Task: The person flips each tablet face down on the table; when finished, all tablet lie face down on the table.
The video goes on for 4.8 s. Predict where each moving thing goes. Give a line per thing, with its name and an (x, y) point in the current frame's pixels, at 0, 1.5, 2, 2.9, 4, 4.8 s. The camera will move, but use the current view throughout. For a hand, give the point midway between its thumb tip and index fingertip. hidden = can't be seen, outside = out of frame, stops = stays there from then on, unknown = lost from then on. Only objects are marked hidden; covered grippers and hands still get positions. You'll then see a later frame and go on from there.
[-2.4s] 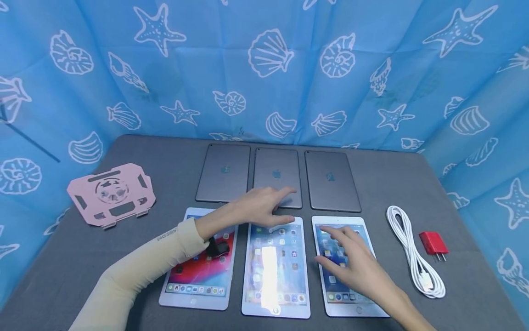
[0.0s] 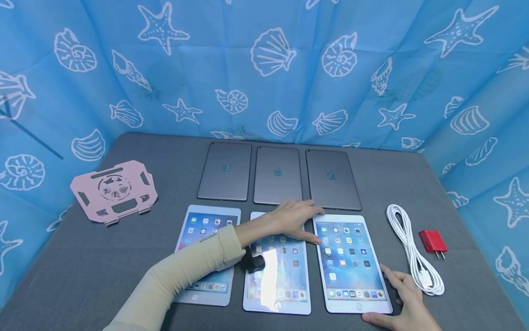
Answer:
white and gold tablet: (350, 262) (355, 253) (340, 248) (326, 249) (345, 259) (347, 259)
left hand: (329, 228) (348, 213) (348, 203) (323, 206) (325, 226) (329, 226)
right hand: (378, 289) (372, 282) (346, 276) (333, 282) (364, 287) (369, 287)

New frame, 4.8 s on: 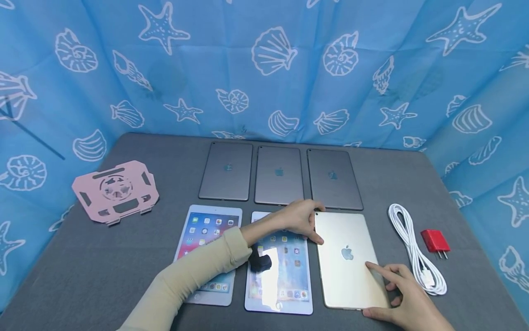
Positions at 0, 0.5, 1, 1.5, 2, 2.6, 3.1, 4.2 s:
left hand: (330, 226) (333, 225) (332, 225) (334, 231) (305, 230) (272, 218) (270, 226) (272, 228)
right hand: (370, 286) (372, 286) (362, 280) (347, 271) (329, 275) (311, 284) (303, 289) (307, 287)

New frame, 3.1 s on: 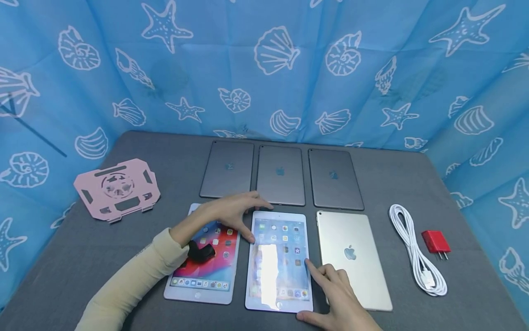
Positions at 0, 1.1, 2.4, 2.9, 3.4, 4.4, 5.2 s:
white and gold tablet: (279, 260) (280, 261) (305, 258) (313, 258) (310, 258) (297, 255) (284, 257)
left hand: (271, 225) (273, 227) (300, 225) (312, 226) (309, 207) (307, 211) (283, 214)
right hand: (304, 289) (307, 286) (329, 279) (326, 280) (318, 279) (303, 283) (297, 287)

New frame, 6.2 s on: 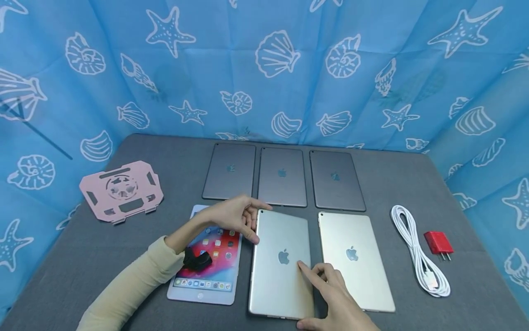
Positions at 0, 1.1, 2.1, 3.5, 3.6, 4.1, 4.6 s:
left hand: (272, 225) (271, 226) (272, 226) (243, 222) (232, 220) (200, 216) (203, 221)
right hand: (300, 291) (303, 290) (302, 290) (260, 282) (256, 281) (240, 282) (230, 285)

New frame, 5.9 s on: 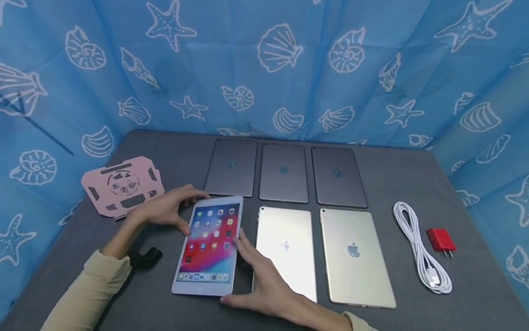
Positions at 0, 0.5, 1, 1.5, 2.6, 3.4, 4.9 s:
white and gold tablet with red wallpaper: (211, 245) (216, 241) (228, 239) (227, 238) (205, 236) (201, 245) (218, 246)
left hand: (207, 216) (215, 215) (231, 215) (239, 194) (212, 197) (197, 208) (210, 218)
right hand: (229, 264) (237, 256) (240, 255) (233, 255) (215, 270) (218, 275) (236, 278)

